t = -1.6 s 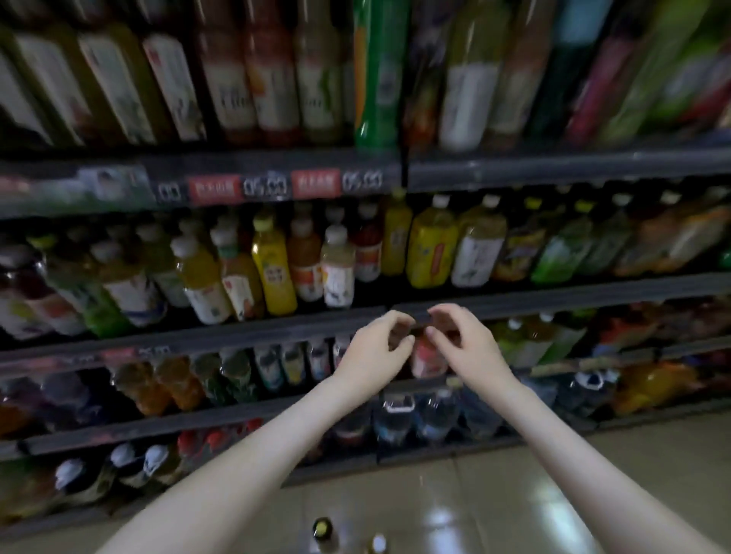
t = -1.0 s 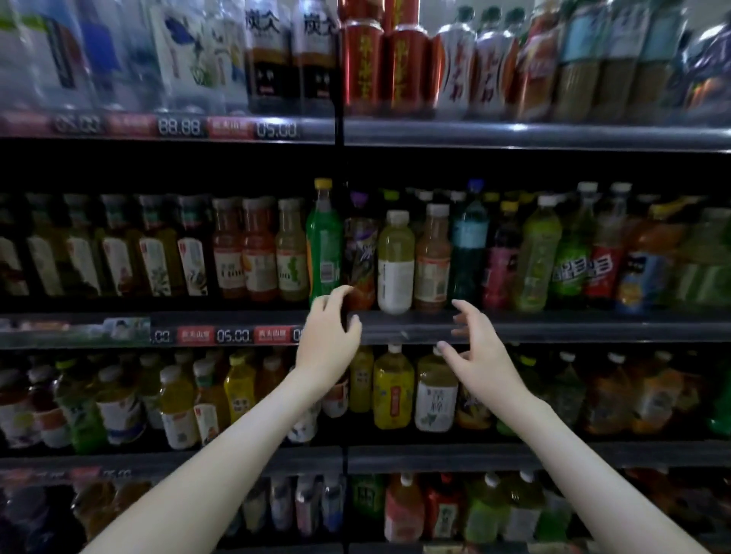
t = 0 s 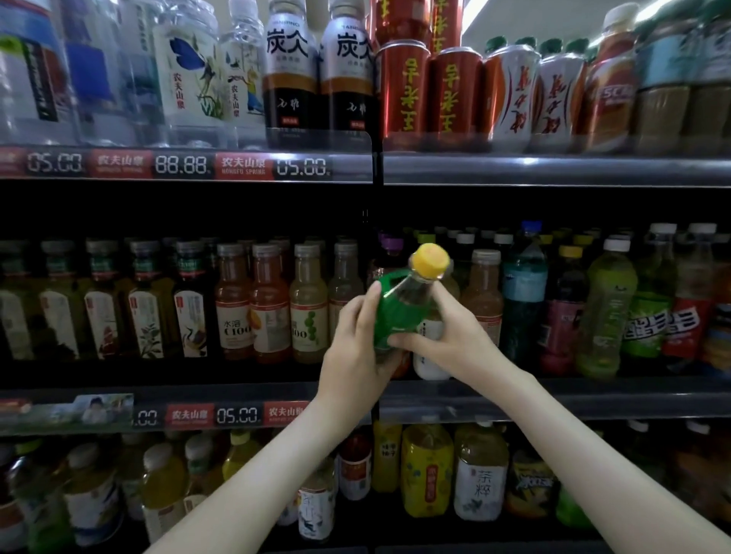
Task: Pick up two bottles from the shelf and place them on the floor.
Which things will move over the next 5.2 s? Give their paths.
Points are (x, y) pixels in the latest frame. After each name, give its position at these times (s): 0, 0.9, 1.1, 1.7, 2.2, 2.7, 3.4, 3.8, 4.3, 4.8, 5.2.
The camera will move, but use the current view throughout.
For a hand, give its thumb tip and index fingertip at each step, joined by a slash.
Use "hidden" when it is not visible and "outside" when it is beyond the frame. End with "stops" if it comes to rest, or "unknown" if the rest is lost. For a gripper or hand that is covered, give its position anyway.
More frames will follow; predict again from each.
green soda bottle with yellow cap: (404, 302) (488, 335) (500, 335) (501, 338) (520, 337) (524, 353) (543, 466) outside outside outside outside
purple-label drink bottle with purple cap: (389, 274) (396, 307) (375, 309) (397, 308) (392, 304) stops
yellow-green juice bottle with white cap: (434, 348) (434, 348) (434, 348) (434, 348) (434, 348) (440, 321) (459, 433) outside outside outside outside
left hand: (400, 341)/(370, 280) (414, 311)/(366, 253) (390, 316)/(329, 270) (414, 312)/(375, 257) (467, 327)/(451, 260) (461, 339)/(450, 275) (487, 469)/(447, 391) outside outside outside outside
right hand: (389, 334)/(399, 276) (479, 326)/(493, 303) (490, 326)/(504, 303) (490, 323)/(505, 304) (507, 323)/(524, 306) (508, 340)/(525, 322) (522, 459)/(539, 424) outside outside outside outside

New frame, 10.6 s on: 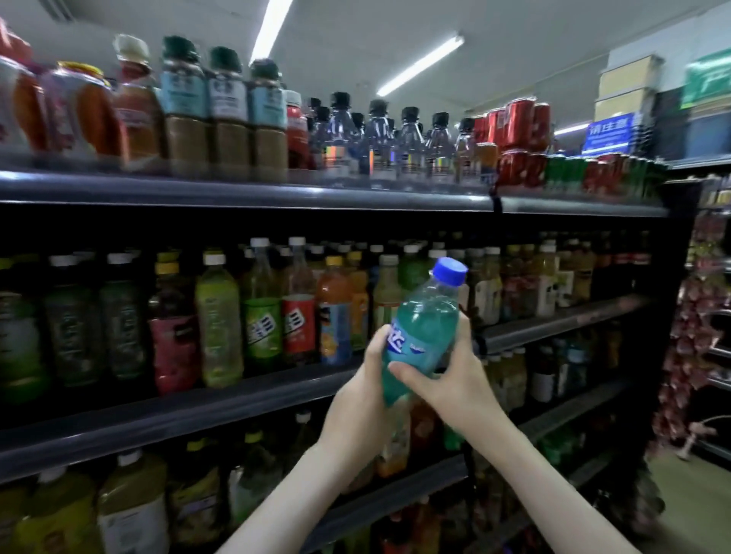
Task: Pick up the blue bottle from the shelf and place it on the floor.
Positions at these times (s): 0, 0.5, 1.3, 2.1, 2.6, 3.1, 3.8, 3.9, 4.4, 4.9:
blue Fanta bottle with blue cap: (420, 331) (515, 304) (563, 277) (589, 267) (526, 275) (506, 276) stops
red-label Qoo bottle with yellow cap: hidden hidden (526, 280) (545, 280) (528, 277) (513, 294) (577, 361) (581, 368) (574, 373) (554, 375)
left hand: (414, 395)/(391, 321) (452, 316)/(443, 291) (514, 287)/(512, 268) (547, 278)/(527, 257) (531, 273)/(505, 251) (516, 285)/(489, 265) (585, 364)/(570, 333) (591, 371)/(573, 341) (576, 373)/(548, 358) (555, 371)/(533, 359)
right hand: (391, 369)/(427, 307) (501, 313)/(520, 286) (559, 276)/(569, 260) (584, 274)/(590, 257) (522, 277)/(528, 256) (502, 288)/(517, 263) (574, 389)/(560, 366) (578, 394)/(566, 371) (581, 376)/(569, 354) (545, 368)/(538, 343)

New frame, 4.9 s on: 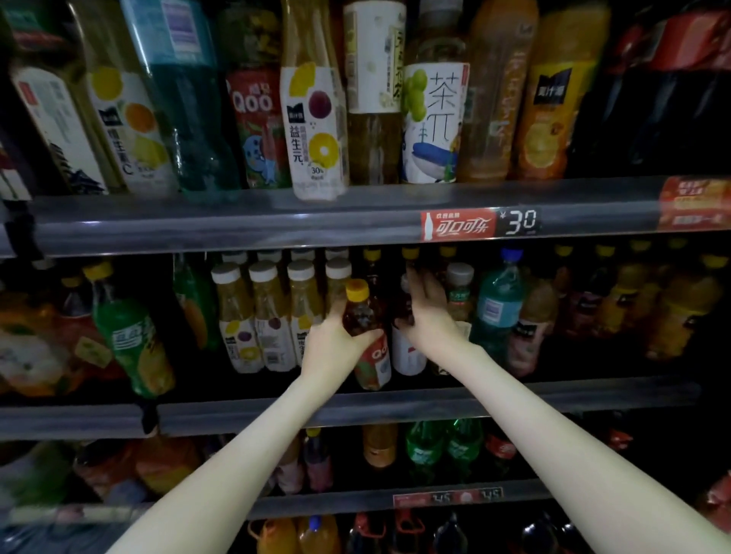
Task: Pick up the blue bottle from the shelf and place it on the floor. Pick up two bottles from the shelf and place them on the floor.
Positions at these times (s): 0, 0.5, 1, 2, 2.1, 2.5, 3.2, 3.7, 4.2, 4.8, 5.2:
red-label Qoo bottle with yellow cap: (365, 335) (353, 342) (359, 347) (372, 272) hidden hidden hidden hidden hidden hidden hidden
dark red drink bottle with white cap and white label: (408, 331) (422, 345) (452, 338) (413, 339) (374, 314) (132, 265) outside outside outside outside outside
left hand: (382, 326)/(357, 292) (360, 337)/(342, 303) (370, 346)/(347, 306) (435, 362)/(406, 296) (399, 344)/(370, 277) (147, 315)/(124, 213) outside outside outside outside outside
right hand: (398, 316)/(409, 264) (414, 355)/(427, 301) (442, 344)/(472, 288) (393, 333)/(407, 242) (362, 320)/(378, 216) (88, 299)/(120, 215) outside outside outside outside outside

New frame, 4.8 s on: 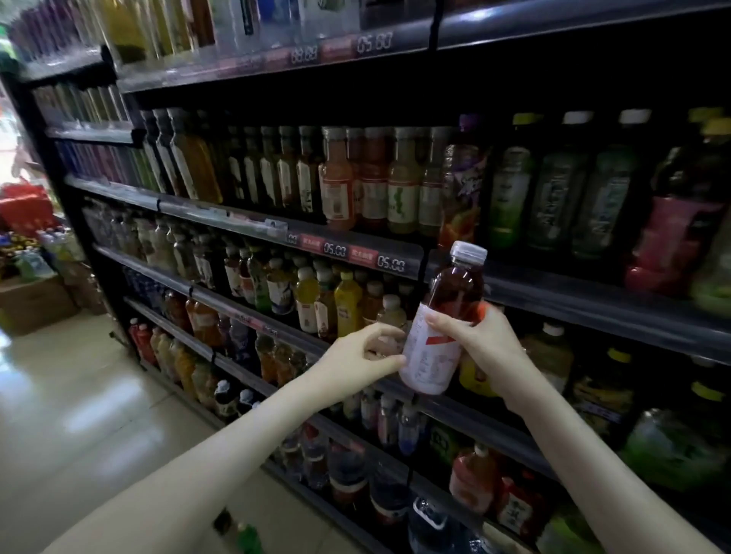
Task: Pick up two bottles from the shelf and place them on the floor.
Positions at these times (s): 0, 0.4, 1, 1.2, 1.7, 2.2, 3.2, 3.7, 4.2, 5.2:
dark red drink bottle with white cap and white label: (445, 320) (396, 343) (435, 368) (436, 354) (421, 336) (417, 334) (417, 334) (417, 334) (417, 334) hidden
pale tea bottle with white cap and floral label: (391, 322) (391, 322) (396, 321) (382, 327) (352, 328) (314, 335) (224, 276) (224, 275) (205, 287) (207, 276)
left hand: (404, 354)/(406, 332) (343, 337)/(352, 315) (397, 338)/(385, 298) (389, 341)/(374, 304) (351, 331)/(334, 299) (314, 314)/(317, 278) (186, 324)/(192, 283) (179, 299)/(203, 287) (170, 293)/(184, 288) (211, 258)/(209, 242)
right hand: (420, 314)/(432, 302) (372, 349)/(403, 331) (409, 361)/(451, 359) (410, 349)/(445, 343) (399, 343)/(426, 334) (292, 340)/(321, 322) (192, 283)/(237, 271) (196, 280)/(234, 263) (182, 288)/(216, 277) (194, 274)/(217, 271)

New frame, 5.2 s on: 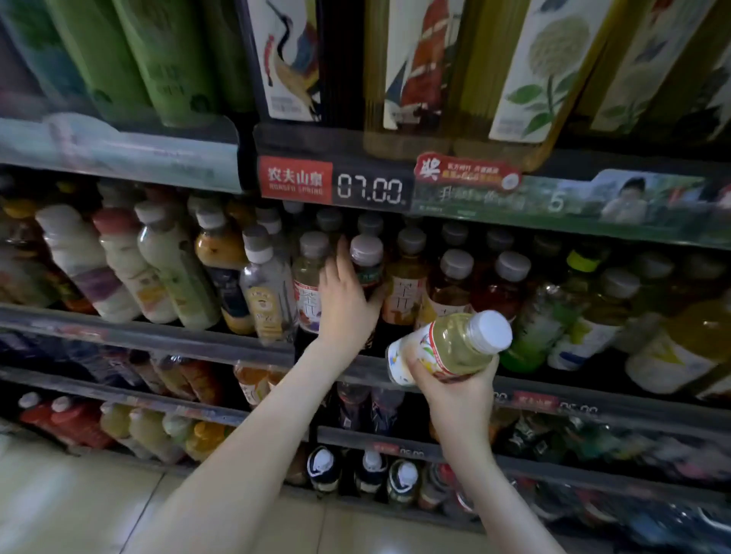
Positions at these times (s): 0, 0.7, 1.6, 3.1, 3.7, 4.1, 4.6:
pale tea bottle with white cap and floral label: (445, 348) (433, 333) (359, 290) stops
dark tea bottle with white cap and green neck band: (365, 280) (291, 310) (274, 386) outside hidden hidden hidden
green tea bottle with lime-green cap: (548, 311) (548, 311) (548, 311) (548, 311) (548, 311) (557, 298) (631, 339)
left hand: (381, 289)/(348, 249) (301, 309)/(265, 279) (294, 385)/(275, 340) outside (529, 402)/(531, 368) (532, 339)/(539, 289) (583, 396)/(619, 316)
right hand: (408, 354)/(464, 330) (391, 338)/(454, 319) (328, 364)/(335, 320) outside (575, 405)/(601, 366) (537, 317)/(593, 268) (612, 346)/(678, 299)

